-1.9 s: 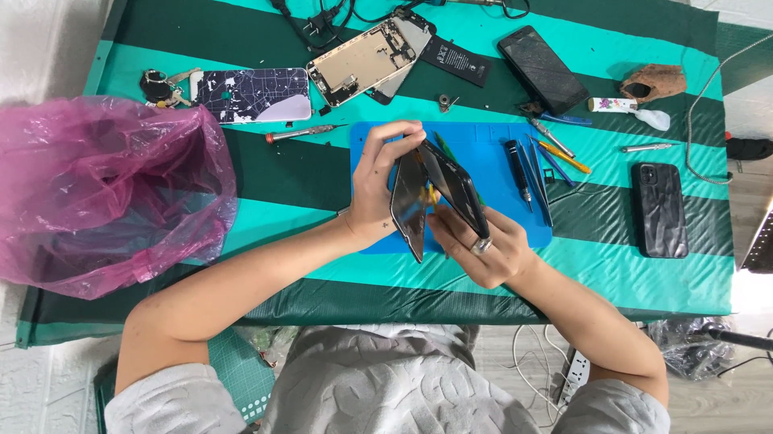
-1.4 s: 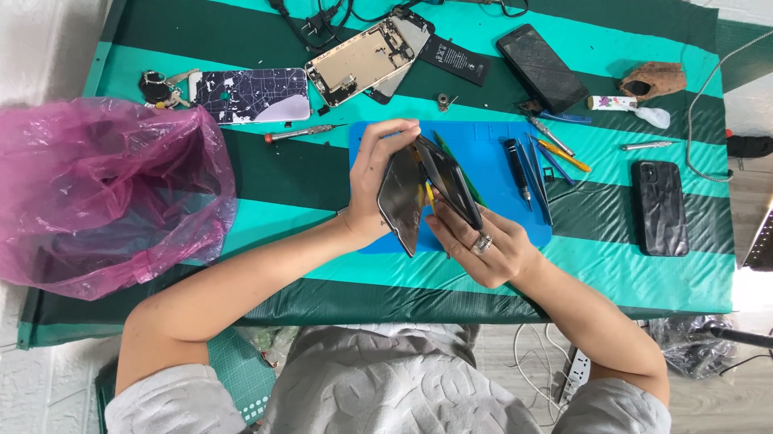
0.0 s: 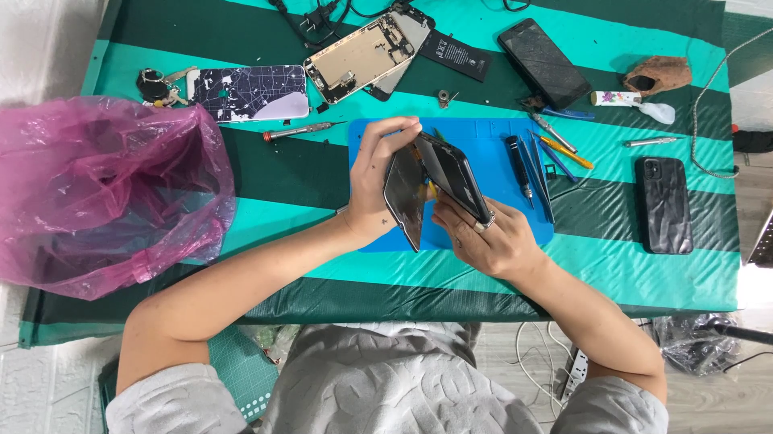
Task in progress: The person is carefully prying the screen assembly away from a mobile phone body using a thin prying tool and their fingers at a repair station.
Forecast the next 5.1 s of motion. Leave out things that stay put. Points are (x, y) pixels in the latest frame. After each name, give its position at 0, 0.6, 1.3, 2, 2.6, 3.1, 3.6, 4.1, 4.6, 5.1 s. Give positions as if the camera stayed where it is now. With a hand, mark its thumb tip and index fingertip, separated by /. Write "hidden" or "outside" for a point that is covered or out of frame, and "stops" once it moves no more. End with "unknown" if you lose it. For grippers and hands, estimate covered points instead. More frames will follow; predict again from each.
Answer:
right hand: (441, 213)/(437, 214) (441, 211)/(433, 217) (453, 222)/(438, 215) (439, 216)/(432, 211) (443, 227)/(429, 213) (444, 234)/(433, 216) (438, 220)/(430, 214) (438, 211)/(430, 208) (446, 217)/(432, 209) (454, 232)/(436, 213)

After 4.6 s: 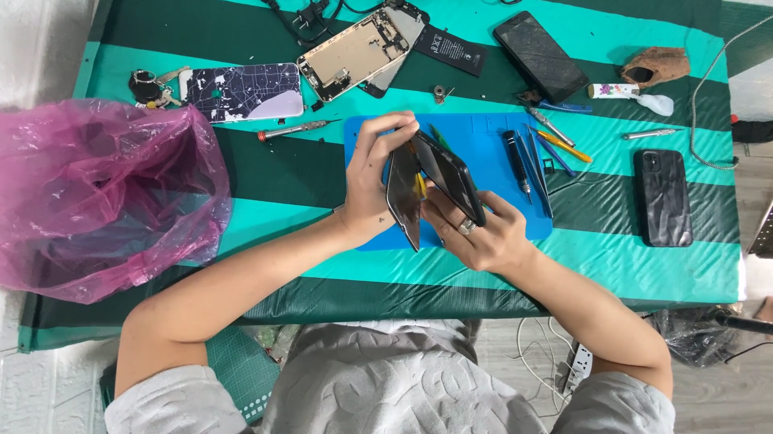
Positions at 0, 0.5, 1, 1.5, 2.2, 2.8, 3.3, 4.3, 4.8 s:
thin yellow prying tool: (423, 187) (428, 189) (434, 190) (454, 187) (453, 185) (456, 184) (457, 184) (439, 189) (436, 188)
left hand: (436, 170)/(417, 124) (439, 174)/(420, 126) (432, 213)/(413, 133) (420, 156)/(438, 128) (427, 147)/(439, 127) (423, 146)/(447, 132) (432, 150)/(446, 129) (450, 185)/(419, 128) (449, 182)/(421, 131)
right hand: (443, 214)/(429, 206) (451, 229)/(433, 211) (451, 220)/(437, 212) (473, 221)/(446, 212) (476, 217)/(445, 214) (473, 224)/(447, 214) (478, 224)/(448, 213) (459, 223)/(447, 214) (463, 221)/(443, 214)

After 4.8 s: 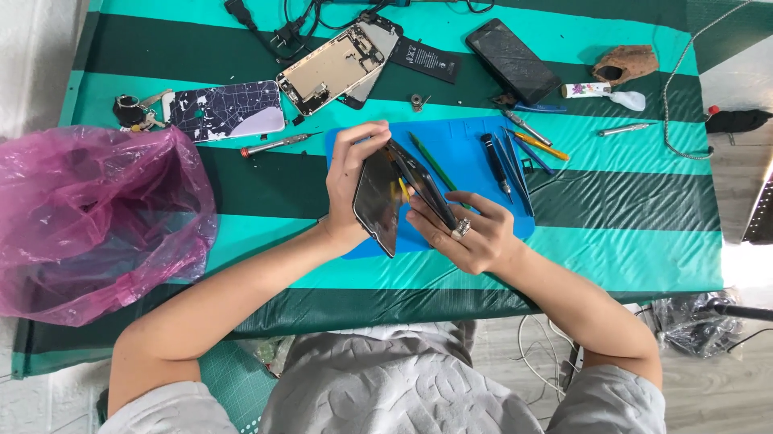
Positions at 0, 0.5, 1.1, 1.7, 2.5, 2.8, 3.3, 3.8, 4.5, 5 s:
opened black phone with hinged-out screen: (400, 193) (403, 195) (404, 194) (406, 197) stops
left hand: (421, 185)/(388, 136) (417, 179)/(388, 138) (416, 179)/(390, 137) (418, 178)/(393, 137) (421, 188)/(394, 138) (418, 184)/(396, 140) (416, 183)/(398, 139) (421, 188)/(400, 138) (425, 203)/(403, 144) (418, 212)/(404, 144)

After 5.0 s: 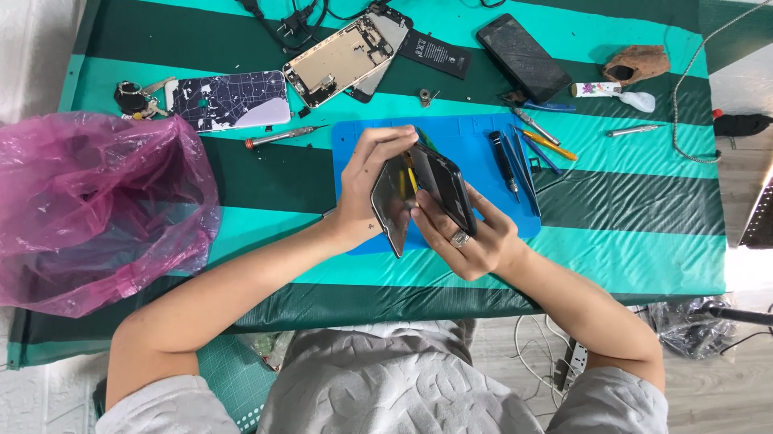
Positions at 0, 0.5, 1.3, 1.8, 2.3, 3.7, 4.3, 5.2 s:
opened black phone with hinged-out screen: (419, 195) (420, 195) (423, 188) (423, 188) (421, 185) (423, 179) (363, 184) (383, 144)
thin yellow prying tool: (413, 183) (413, 182) (412, 178) (415, 182) (421, 181) (433, 178) (421, 182) (511, 219)
left hand: (428, 209)/(415, 139) (430, 196)/(417, 137) (419, 180)/(417, 134) (430, 186)/(416, 133) (436, 188)/(413, 132) (445, 187)/(410, 158) (419, 199)/(382, 153) (433, 173)/(399, 127)
right hand: (430, 214)/(420, 216) (431, 215)/(416, 209) (433, 214)/(416, 206) (442, 221)/(417, 211) (442, 216)/(437, 214) (458, 210)/(445, 202) (424, 218)/(412, 208) (472, 257)/(474, 248)

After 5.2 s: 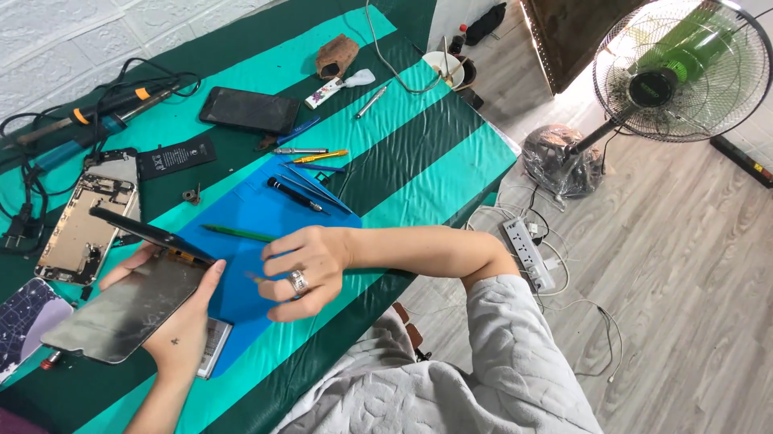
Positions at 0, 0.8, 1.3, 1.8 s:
opened black phone with hinged-out screen: (143, 280) (139, 276) (196, 292) (225, 290)
thin yellow prying tool: (257, 280) (270, 242) (308, 213) (308, 213)
left hand: (220, 263)/(147, 256) (218, 259)/(147, 248) (239, 283)/(177, 256) (245, 288)/(195, 263)
right hand: (274, 320)/(270, 313) (251, 271)/(230, 225) (216, 274)/(215, 250) (218, 265)/(204, 248)

